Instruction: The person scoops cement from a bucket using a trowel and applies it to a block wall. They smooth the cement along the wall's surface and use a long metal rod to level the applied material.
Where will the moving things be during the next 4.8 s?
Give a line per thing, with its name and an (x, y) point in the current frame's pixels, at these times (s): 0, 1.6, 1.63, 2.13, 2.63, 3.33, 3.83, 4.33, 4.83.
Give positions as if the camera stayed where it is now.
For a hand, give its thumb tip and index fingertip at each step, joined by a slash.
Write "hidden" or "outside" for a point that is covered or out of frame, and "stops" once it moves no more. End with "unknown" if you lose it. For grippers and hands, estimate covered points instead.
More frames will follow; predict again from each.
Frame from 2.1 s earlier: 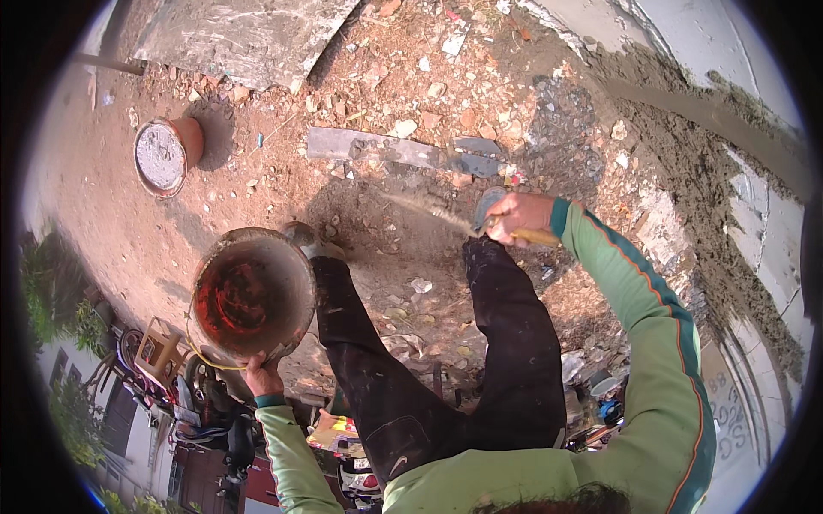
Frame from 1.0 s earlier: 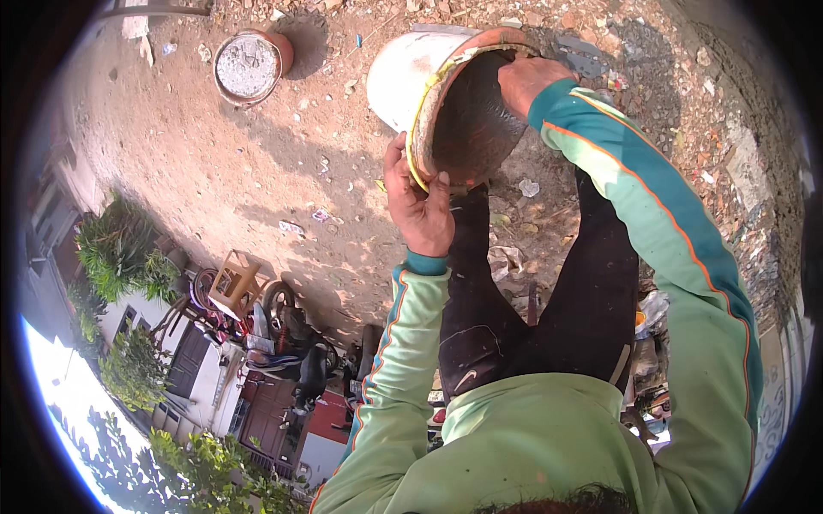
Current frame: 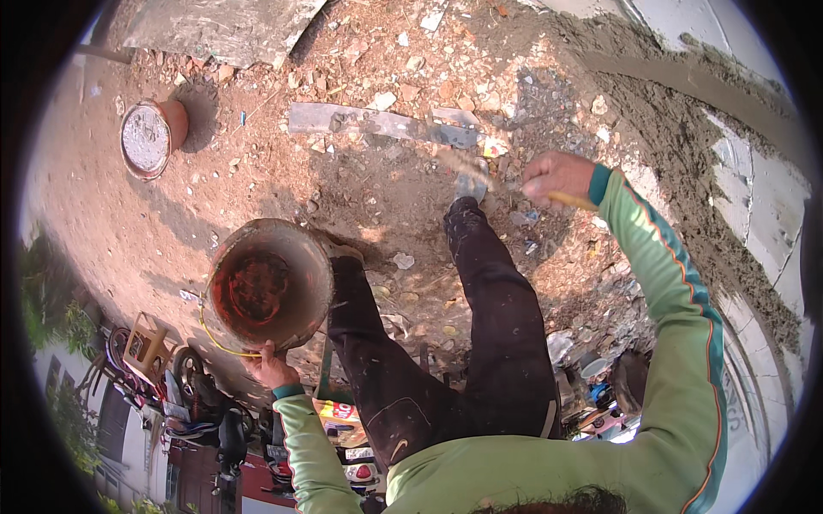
bucket with yellow handle: (269, 287) (292, 202) (294, 204) (319, 200) (327, 200) (247, 294) (306, 228) (344, 172) (330, 203)
trowel with wooden handle: (482, 176) (295, 202) (294, 213) (347, 194) (329, 251) (360, 353) (568, 159) (341, 177) (327, 191)
left hand: (270, 344)/(246, 338) (238, 307)/(219, 302) (239, 308)/(220, 302) (282, 308)/(257, 300) (292, 340)/(242, 303) (248, 355)/(231, 354) (278, 299)/(261, 298) (284, 263)/(264, 257) (285, 292)/(266, 290)
right hand: (542, 177)/(547, 188) (321, 256)/(328, 240) (319, 250)/(326, 234) (372, 237)/(378, 216) (369, 270)/(383, 261) (433, 358)/(428, 342) (597, 227)/(599, 214) (379, 223)/(378, 205) (374, 233)/(362, 206)

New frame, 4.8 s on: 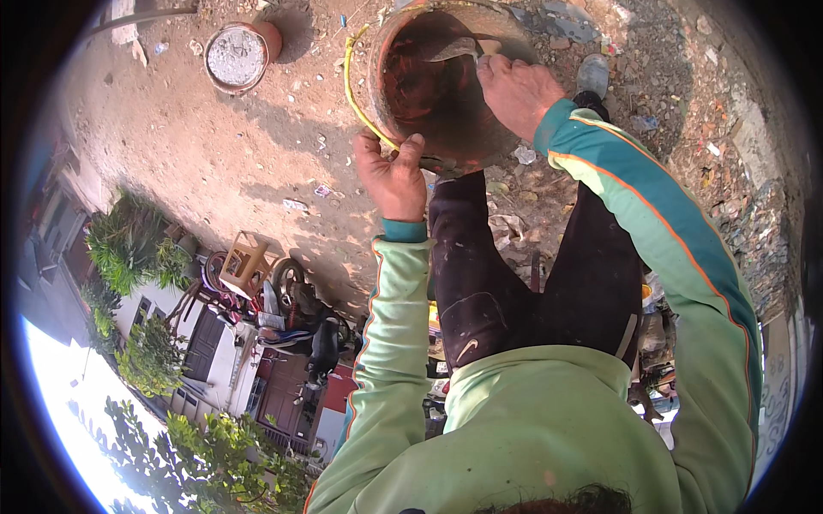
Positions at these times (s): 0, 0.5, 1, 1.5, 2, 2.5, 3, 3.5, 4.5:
bucket with yellow handle: (450, 87) (435, 79) (456, 86) (367, 230) (398, 242) (279, 197) (217, 154) stops
trowel with wooden handle: (459, 50) (506, 31) (467, 108) (531, 90) (711, 162) (545, 116) (332, 25) (276, 41) (273, 29)
left hand: (417, 138)/(395, 134) (449, 131)/(424, 127) (422, 130)/(400, 124) (365, 274)/(351, 276) (393, 274)/(396, 270) (274, 230)/(279, 224) (239, 137)/(239, 129) (238, 152)/(233, 140) (208, 136)/(201, 136)
right hand: (511, 92)/(497, 66) (528, 77)/(525, 58) (523, 151)/(515, 128) (584, 92)/(579, 94) (714, 206)/(715, 203) (560, 147)/(564, 149) (338, 45)/(355, 38) (279, 81)/(289, 71) (279, 48)/(290, 39)

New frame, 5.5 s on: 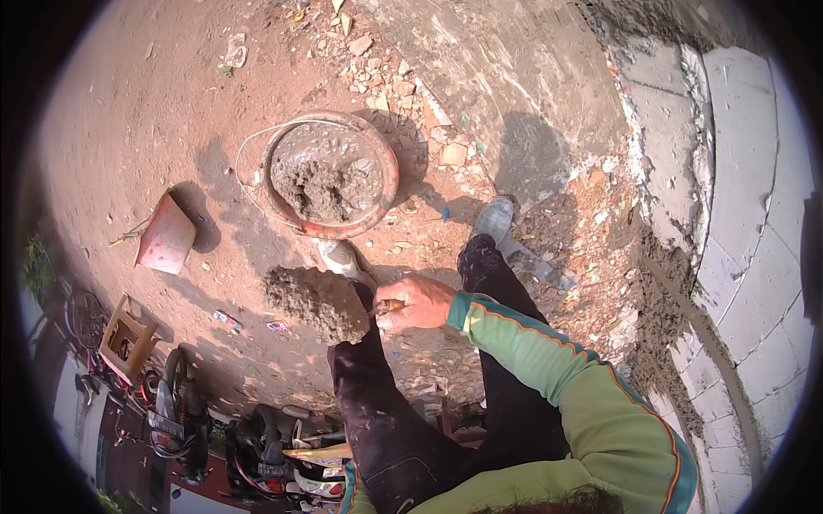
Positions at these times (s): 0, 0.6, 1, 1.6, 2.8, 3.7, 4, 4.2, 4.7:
trowel with wooden handle: (332, 306) (585, 179) (369, 167) (431, 198) (366, 175) (625, 43) (419, 173) (359, 158) (367, 194)
left hand: (352, 411)/(341, 409) (330, 324)/(303, 309) (304, 288)/(298, 283) (292, 297)/(295, 283) (301, 279)/(319, 266) (331, 275)/(341, 258) (332, 271)/(344, 263) (328, 280)/(344, 268) (300, 284)/(324, 271)
right hand: (382, 324)/(381, 306) (611, 241)/(613, 228) (359, 197)/(370, 188) (471, 224)/(470, 212) (369, 209)/(381, 197) (631, 68)/(631, 76) (458, 213)/(468, 200) (383, 200)/(392, 191) (383, 224)/(397, 212)

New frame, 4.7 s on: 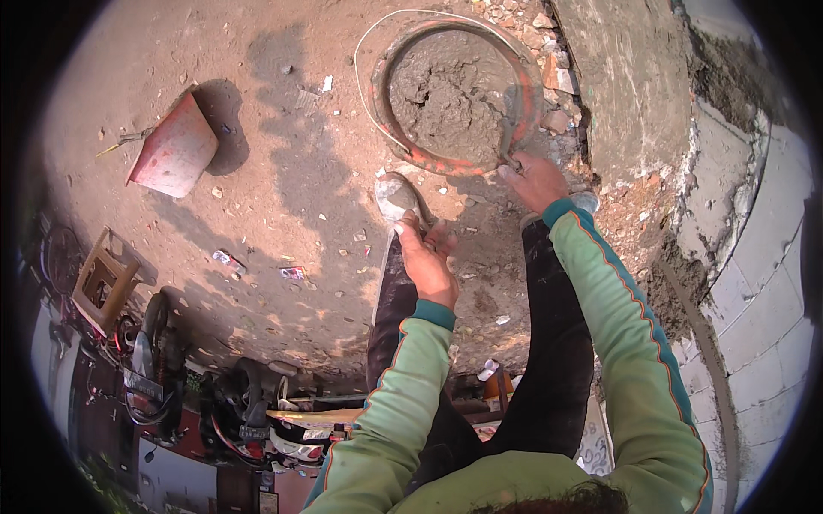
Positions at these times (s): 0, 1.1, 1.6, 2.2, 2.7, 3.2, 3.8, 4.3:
trowel with wooden handle: (486, 135) (679, 300) (591, 368) (612, 265) (551, 221) (572, 306) (737, 251) (566, 193)
cement bucket with wire handle: (455, 96) (454, 101) (590, 164) (582, 219) (554, 200) stops
left hand: (396, 224)/(411, 213) (384, 83)/(318, 83) (558, 200)/(545, 192) (553, 207)/(553, 209) (454, 232)/(436, 218) (446, 396)/(431, 392) (458, 376)/(441, 373) (513, 320)/(491, 305)
right hand: (504, 173)/(513, 163) (676, 321)/(672, 326) (584, 386)/(579, 391) (610, 300)/(618, 293) (564, 252)/(567, 245) (599, 323)/(593, 306) (739, 284)/(735, 285) (561, 213)/(563, 208)

